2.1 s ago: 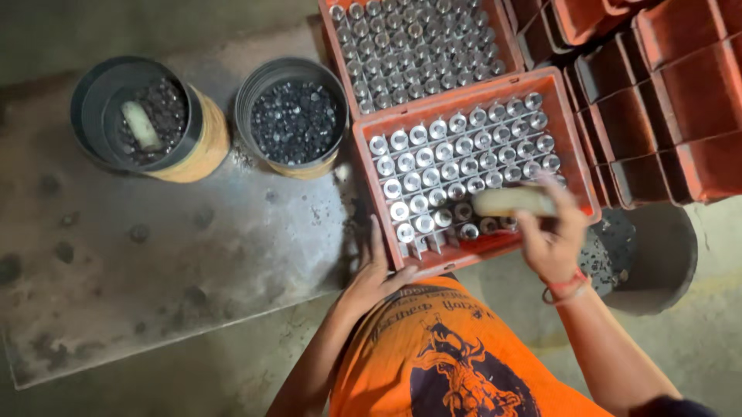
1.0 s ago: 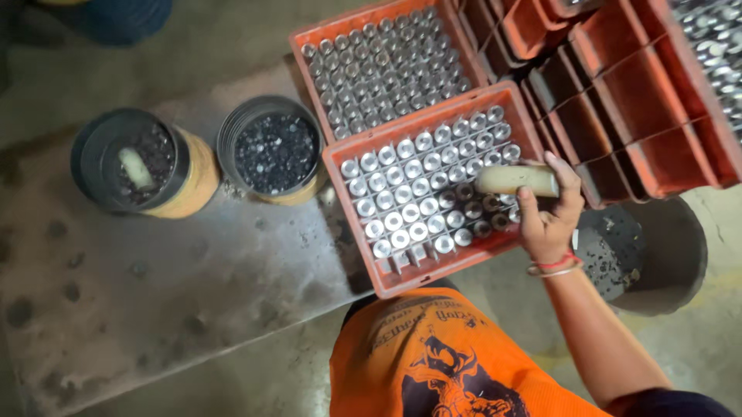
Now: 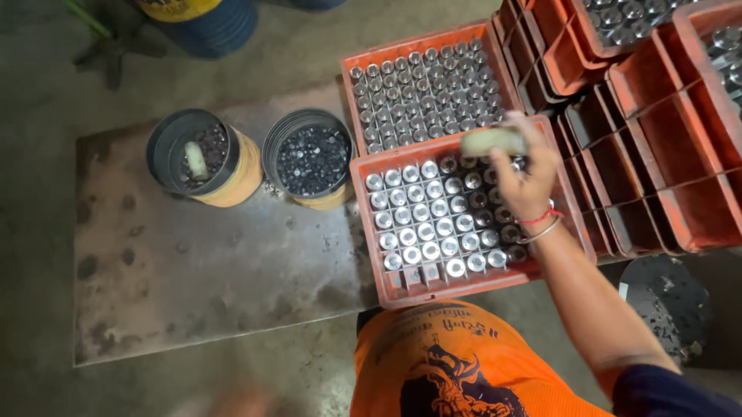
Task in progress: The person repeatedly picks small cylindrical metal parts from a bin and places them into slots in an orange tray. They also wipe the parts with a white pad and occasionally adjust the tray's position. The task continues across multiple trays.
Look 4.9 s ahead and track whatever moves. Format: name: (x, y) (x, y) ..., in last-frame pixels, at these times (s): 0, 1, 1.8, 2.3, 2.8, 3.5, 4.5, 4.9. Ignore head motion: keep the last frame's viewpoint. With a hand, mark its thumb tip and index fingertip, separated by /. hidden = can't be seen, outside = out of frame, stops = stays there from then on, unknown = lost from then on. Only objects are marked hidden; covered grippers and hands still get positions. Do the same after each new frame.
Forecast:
white cylindrical nylon tool: (494, 142) (541, 154) (503, 229) (547, 245) (546, 225) (560, 150) (596, 131) (558, 171)
left hand: (363, 306)/(339, 280) (436, 301)/(427, 264) (441, 301)/(424, 264) (440, 303)/(423, 268) (425, 290)/(422, 269) stops
right hand: (491, 149)/(503, 121) (537, 156)/(557, 132) (502, 232)/(504, 204) (539, 253)/(548, 228) (548, 231)/(569, 208) (558, 156)/(584, 127) (595, 131)/(633, 101) (553, 171)/(554, 162)

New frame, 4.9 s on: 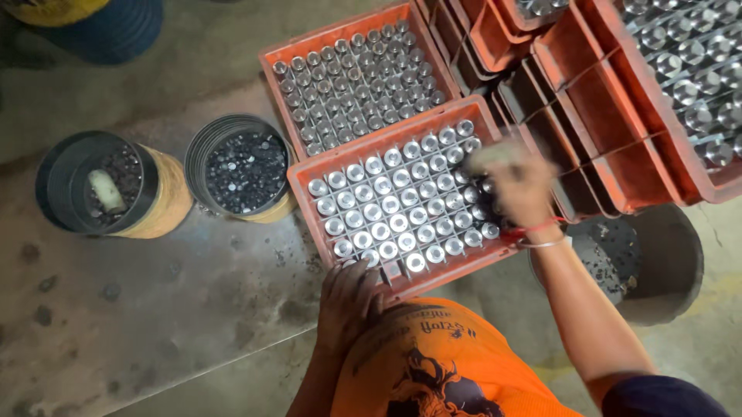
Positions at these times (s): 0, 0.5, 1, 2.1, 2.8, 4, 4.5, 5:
white cylindrical nylon tool: (496, 158) (525, 184) (536, 224) (572, 279) (566, 276) (553, 266) (468, 209) (581, 195)
left hand: (378, 292)/(373, 269) (378, 296)/(368, 270) (375, 293)/(367, 271) (475, 227)/(486, 226) (481, 223)/(481, 223) (448, 208)/(450, 200) (407, 211)/(398, 202) (372, 251)/(351, 225)
right hand: (491, 158)/(491, 149) (518, 189)/(537, 156) (549, 225)/(573, 201) (571, 282)/(605, 263) (565, 278)/(596, 259) (554, 268)/(587, 248) (463, 213)/(469, 183) (579, 200)/(612, 180)

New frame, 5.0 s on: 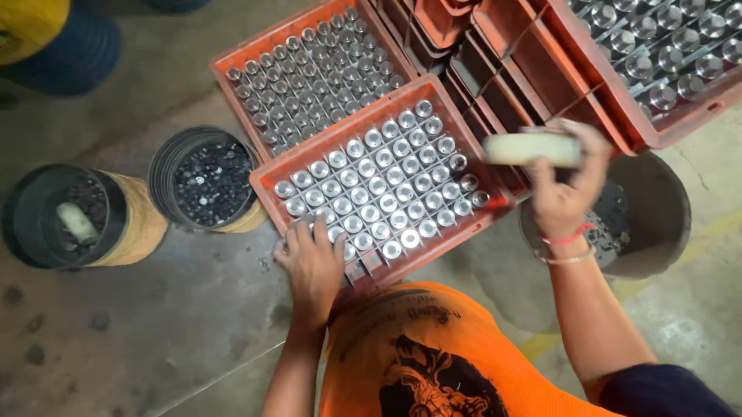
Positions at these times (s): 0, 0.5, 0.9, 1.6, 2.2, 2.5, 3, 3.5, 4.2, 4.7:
white cylindrical nylon tool: (532, 149) (501, 175) (465, 158) (459, 130) (425, 87) (421, 120) (430, 86) (285, 194) (311, 178) (188, 165)
left hand: (347, 237)/(321, 214) (345, 234)/(318, 216) (345, 233)/(318, 216) (345, 229)/(318, 214) (344, 228)/(317, 215) (343, 226)/(315, 212) (344, 225)/(317, 208) (315, 213)/(303, 196) (301, 191)/(292, 162) (200, 163)/(176, 171)
right hand: (531, 155)/(560, 129) (512, 176)/(532, 149) (466, 156)/(473, 125) (463, 126)/(470, 92) (423, 85)/(423, 71) (435, 97)/(438, 73) (427, 88)/(432, 49) (314, 196)/(299, 182) (421, 215)/(424, 199) (417, 214)/(422, 198)

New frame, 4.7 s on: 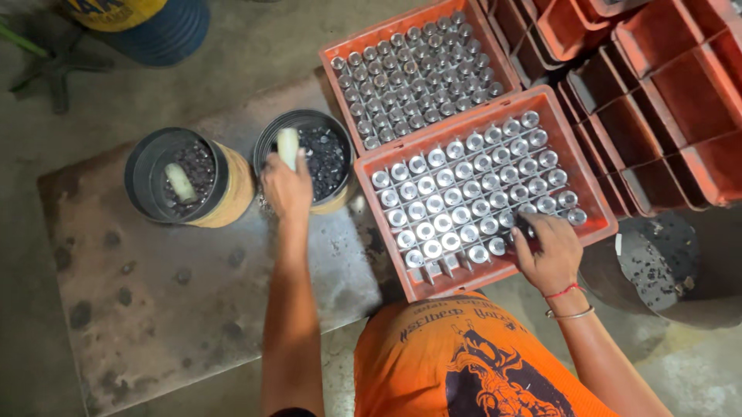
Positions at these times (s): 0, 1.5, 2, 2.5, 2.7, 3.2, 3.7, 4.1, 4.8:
white cylindrical nylon tool: (288, 151) (306, 172) stops
shiny metal cylinder: hidden hidden (474, 207) (511, 190) (498, 195) hidden hidden hidden hidden
left hand: (303, 151)/(279, 155) (413, 234)/(395, 228) (430, 235)/(410, 231) (388, 229)/(394, 216) (423, 221)/(402, 213) (422, 223)/(415, 227) (410, 210)/(406, 207) (379, 202)/(384, 196) (420, 209)/(417, 201)
right hand: (514, 229)/(522, 214) (460, 226)/(461, 209) (474, 215)/(486, 201) (537, 169)/(512, 171) (483, 201)/(488, 188) (471, 216)/(481, 200) (459, 191)/(474, 178) (536, 139)/(509, 154) (465, 198)/(469, 183)

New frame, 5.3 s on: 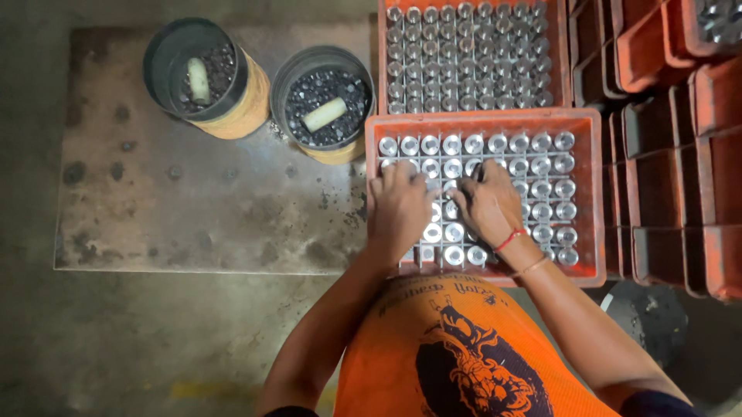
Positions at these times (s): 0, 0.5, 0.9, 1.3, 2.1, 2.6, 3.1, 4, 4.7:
shiny metal cylinder: hidden hidden hidden hidden (477, 157) (469, 169) hidden hidden hidden
shiny metal cylinder: (452, 144) (452, 144) (452, 144) (452, 144) (452, 144) (452, 144) (452, 144) (452, 144) (470, 134)
left hand: (439, 191)/(425, 186) (439, 193)/(425, 177) (435, 198)/(433, 184) (440, 219)/(426, 204) (431, 195)/(419, 189) (442, 215)/(438, 205) (411, 166)/(405, 161) (410, 176)/(411, 172) (399, 161)/(382, 154)
right hand: (450, 193)/(462, 186) (451, 188)/(465, 181) (479, 180)/(485, 169) (449, 203)/(457, 187) (482, 151)/(488, 148) (459, 175)/(470, 146) (428, 178)/(443, 168) (433, 179)/(439, 161) (434, 159)/(446, 144)

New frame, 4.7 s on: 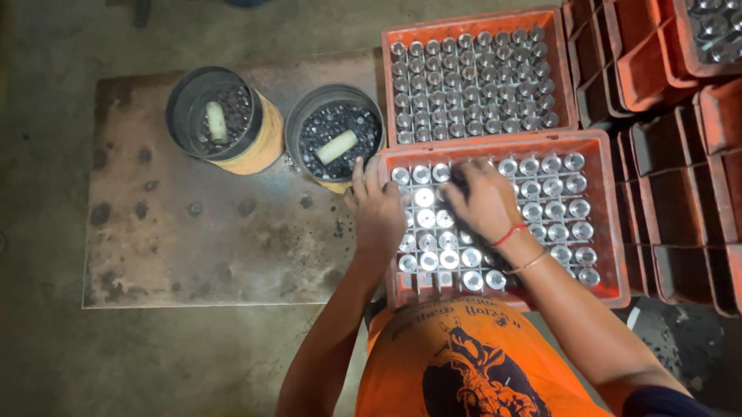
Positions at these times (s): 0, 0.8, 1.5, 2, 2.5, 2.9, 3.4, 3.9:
shiny metal cylinder: (479, 162) (500, 150) (461, 171) stops
shiny metal cylinder: (400, 176) (400, 176) (391, 170) (384, 165) hidden hidden hidden hidden
left hand: (410, 189)/(393, 183) (400, 200)/(405, 187) (409, 176)/(389, 167) (389, 166)/(373, 155) (405, 176)/(403, 167) (414, 180)/(402, 168) (422, 171)/(404, 166) (419, 164)/(402, 158)
right hand: (444, 186)/(455, 170) (540, 136)/(512, 139) (454, 180)/(467, 156) (482, 175)/(499, 162) (512, 157)/(517, 153) (490, 174)/(511, 156) (511, 167)/(530, 159) (536, 155)/(549, 150)

